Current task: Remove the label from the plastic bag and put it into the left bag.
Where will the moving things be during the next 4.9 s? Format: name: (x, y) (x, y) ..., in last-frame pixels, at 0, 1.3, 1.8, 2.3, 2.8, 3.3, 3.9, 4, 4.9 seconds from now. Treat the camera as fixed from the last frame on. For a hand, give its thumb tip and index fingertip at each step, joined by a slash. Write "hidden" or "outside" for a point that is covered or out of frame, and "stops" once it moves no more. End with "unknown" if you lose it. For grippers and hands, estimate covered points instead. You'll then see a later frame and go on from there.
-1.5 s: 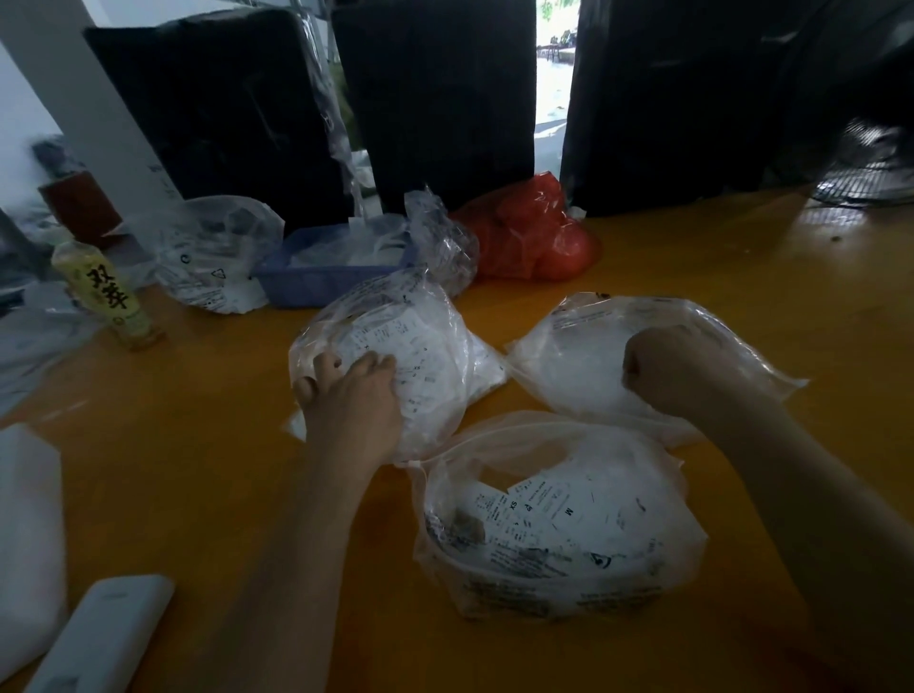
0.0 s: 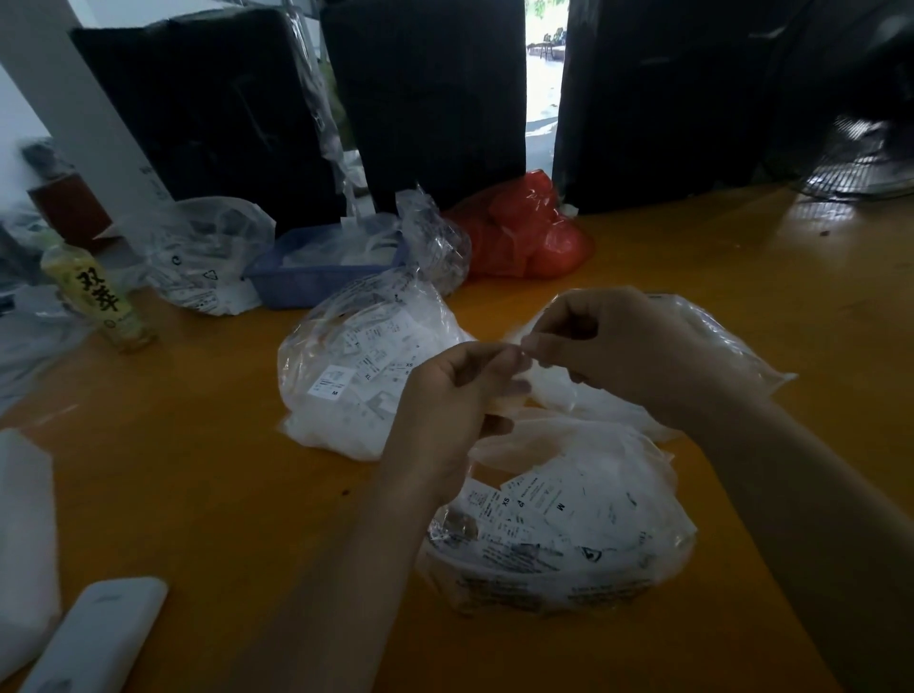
small clear plastic pouch: (517, 353) (502, 348) (500, 344) (490, 342) (490, 348) (489, 351) (489, 362) (488, 362) (385, 336)
white printed size label: hidden (550, 428) (547, 297) (530, 325) (535, 330) (528, 339) (490, 364) (489, 364) (384, 335)
left hand: (510, 350)/(517, 350) (489, 349)/(495, 336) (484, 345)/(496, 335) (482, 341)/(494, 333) (487, 338)/(488, 333) (489, 337)/(486, 338) (487, 340)/(487, 335) (485, 340)/(485, 336) (385, 334)/(388, 310)
right hand: (525, 338)/(536, 346) (543, 422)/(570, 430) (565, 300)/(568, 294) (549, 324)/(557, 313) (549, 327)/(561, 315) (544, 336)/(555, 323) (498, 339)/(501, 334) (499, 350)/(504, 331) (618, 350)/(622, 369)

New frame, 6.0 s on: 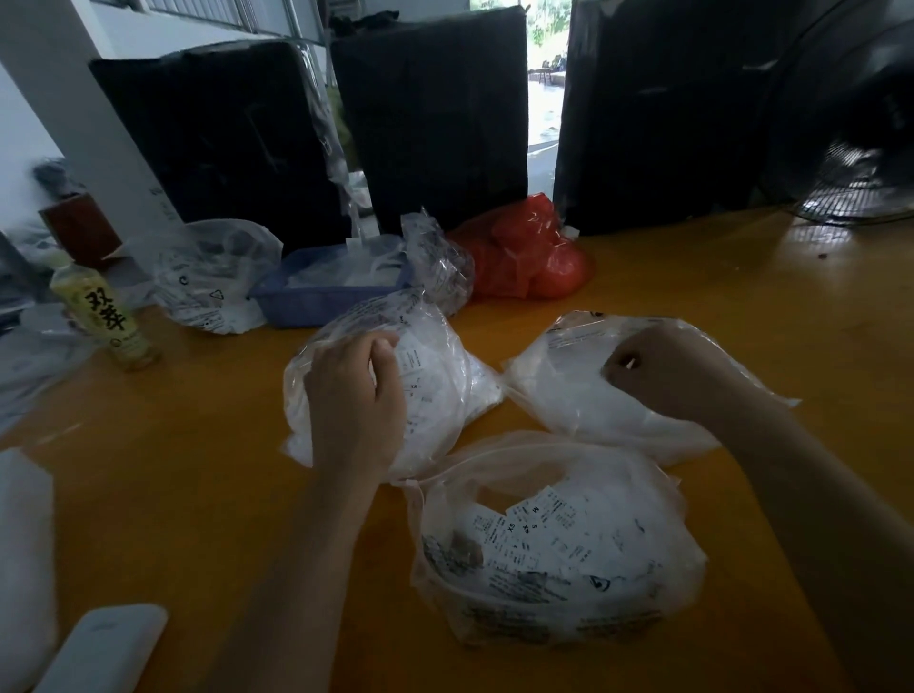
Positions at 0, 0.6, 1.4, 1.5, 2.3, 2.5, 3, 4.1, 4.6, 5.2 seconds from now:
small clear plastic pouch: hidden (497, 354) (513, 368) (513, 375) (495, 379) (495, 370) (503, 369) (490, 382) stops
white printed size label: hidden hidden hidden hidden (541, 440) (568, 361) (552, 331) (533, 362) stops
left hand: (376, 338)/(394, 334) (500, 357)/(515, 363) (509, 371)/(514, 369) (498, 376)/(505, 367) (488, 378)/(487, 361) (486, 374)/(488, 360) (492, 366)/(500, 357) (492, 361)/(484, 352) (509, 363)/(491, 350) (520, 380)/(496, 358)
right hand: (610, 363)/(616, 380) (527, 345)/(520, 382) (525, 351)/(532, 374) (525, 357)/(534, 384) (529, 446)/(539, 434) (544, 364)/(552, 370) (552, 331)/(547, 323) (530, 355)/(532, 350) (533, 367)/(538, 362) (530, 370)/(535, 363)

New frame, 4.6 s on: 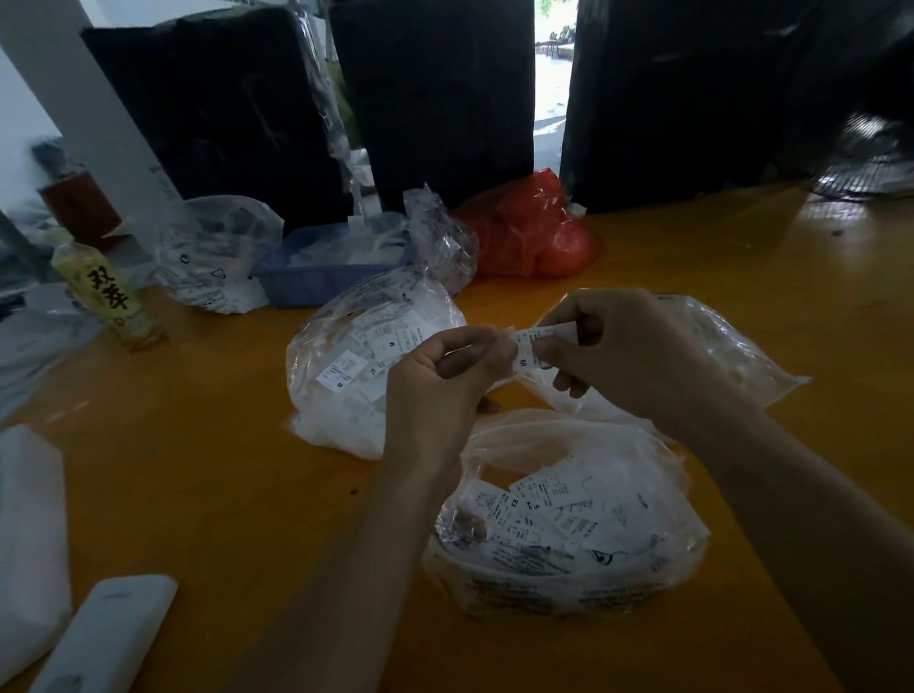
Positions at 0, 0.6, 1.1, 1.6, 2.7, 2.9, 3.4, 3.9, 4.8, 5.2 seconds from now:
white printed size label: (543, 344) (537, 345) (503, 356) (500, 358) hidden hidden hidden hidden hidden hidden
small clear plastic pouch: hidden hidden hidden hidden hidden hidden (533, 337) (503, 338) (491, 347) (496, 350)
left hand: (514, 338)/(495, 325) (525, 356)/(501, 333) (511, 348)/(493, 331) (503, 336)/(500, 328) (391, 367)/(414, 344) (383, 345)/(409, 322) (526, 334)/(526, 332) (514, 351)/(503, 335) (486, 355)/(475, 345) (486, 346)/(487, 337)
right hand: (538, 343)/(543, 338) (535, 346)/(540, 338) (522, 328)/(525, 325) (525, 336)/(515, 329) (635, 366)/(642, 390) (622, 344)/(632, 370) (549, 326)/(553, 361) (557, 275)/(532, 322) (549, 497)/(547, 468) (548, 494)/(556, 475)

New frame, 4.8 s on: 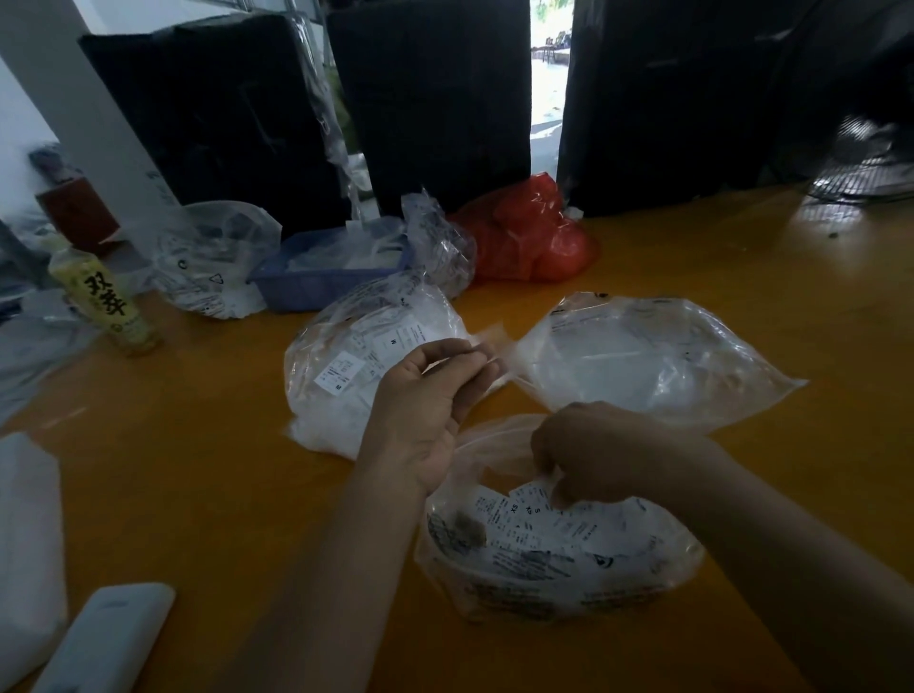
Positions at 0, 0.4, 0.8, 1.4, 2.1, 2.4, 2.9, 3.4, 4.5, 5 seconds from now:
white printed size label: hidden hidden hidden (534, 451) (556, 285) (550, 328) (524, 320) (519, 309) (490, 354) (495, 339)
left hand: (485, 359)/(474, 350) (484, 350)/(485, 341) (481, 345)/(482, 337) (482, 347)/(473, 335) (486, 347)/(485, 333) (489, 350)/(482, 334) (488, 346)/(483, 336) (475, 341)/(471, 333) (481, 342)/(469, 335) (482, 347)/(470, 320)
right hand: (549, 501)/(546, 472) (548, 498)/(556, 479) (551, 490)/(556, 483) (535, 442)/(534, 429) (588, 262)/(565, 291) (556, 319)/(558, 278) (542, 317)/(550, 306) (536, 310)/(554, 299) (503, 347)/(502, 342) (529, 329)/(537, 321)

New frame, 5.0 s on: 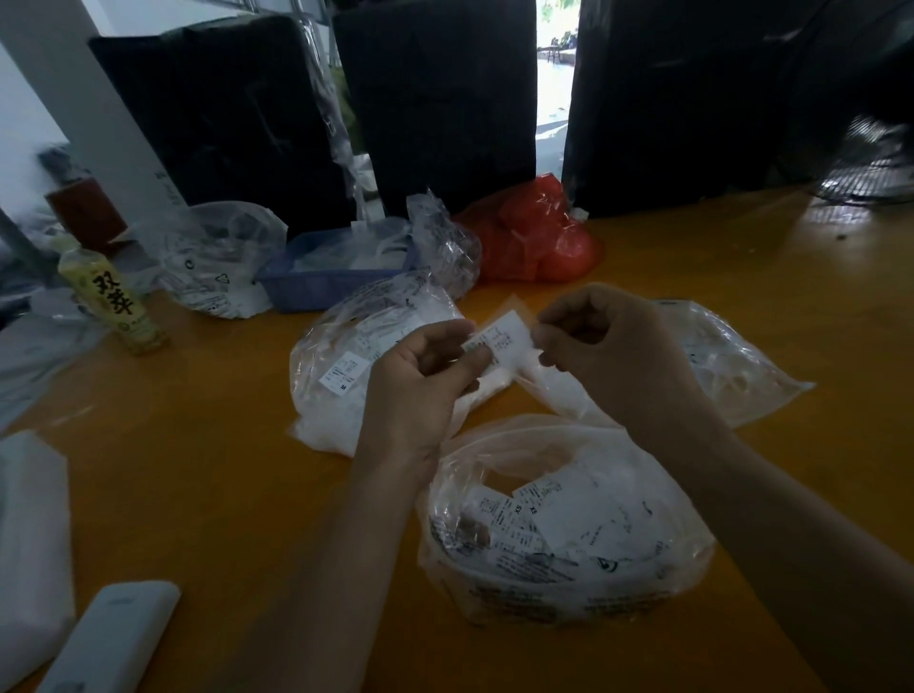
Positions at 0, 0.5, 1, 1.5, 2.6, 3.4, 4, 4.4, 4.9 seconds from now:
small clear plastic pouch: hidden hidden hidden (524, 350) (511, 348) stops
white size label marked XXL: hidden hidden hidden hidden hidden hidden (556, 439) (542, 462) (540, 463)
left hand: (487, 349)/(475, 321) (390, 378)/(396, 365) (387, 373)/(416, 339) (548, 356)/(532, 335) (519, 352)/(503, 350) (494, 352)/(492, 343) stops
right hand: (534, 330)/(542, 322) (632, 374)/(629, 373) (639, 372)/(652, 396) (554, 354)/(559, 381) (550, 308)/(552, 351) (566, 530)/(562, 495) (556, 451)/(552, 441) (553, 443)/(563, 455) (569, 335)/(565, 325)

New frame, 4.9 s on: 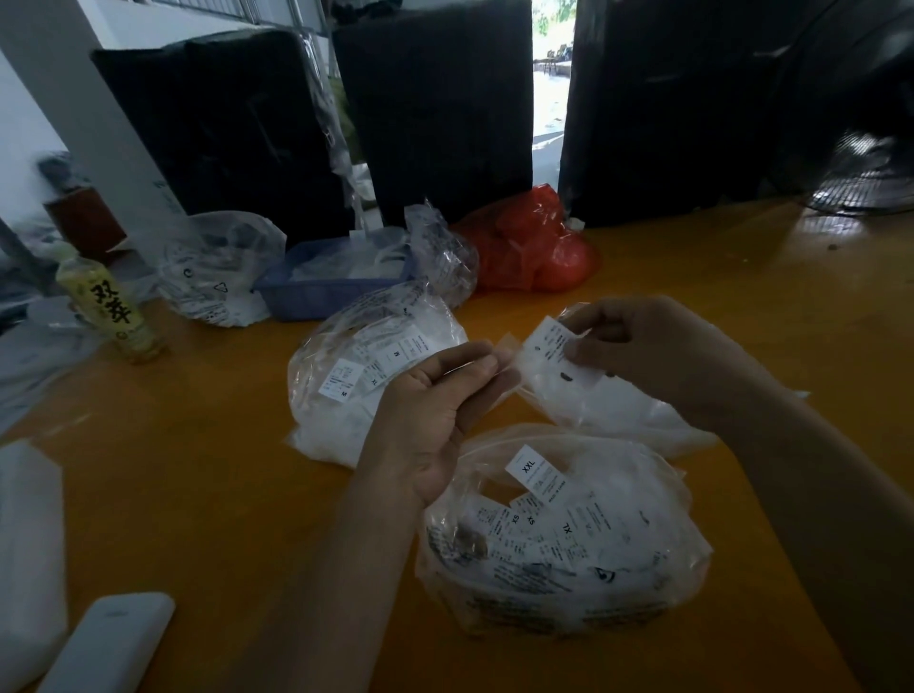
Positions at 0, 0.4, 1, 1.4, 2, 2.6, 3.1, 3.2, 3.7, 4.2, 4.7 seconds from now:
white size label marked S: (551, 344) (547, 333) (552, 370) (545, 364) (549, 329) (548, 354) (548, 352) (549, 348) (550, 342) (552, 342) (549, 350)
left hand: (490, 366)/(491, 350) (491, 365)/(493, 350) (506, 370)/(505, 353) (502, 364)/(500, 352) (485, 355)/(487, 344) (493, 353)/(491, 345) (510, 364)/(508, 352) (508, 358)/(509, 350) (500, 368)/(498, 348) stops
right hand: (565, 345)/(562, 335) (566, 325)/(566, 329) (543, 360)/(535, 346) (549, 349)/(541, 342) (568, 325)/(570, 317) (556, 344)/(553, 337) (556, 340)/(551, 335) (559, 337)/(555, 330) (559, 331)/(558, 325) (563, 331)/(559, 326) (557, 338)/(555, 334)

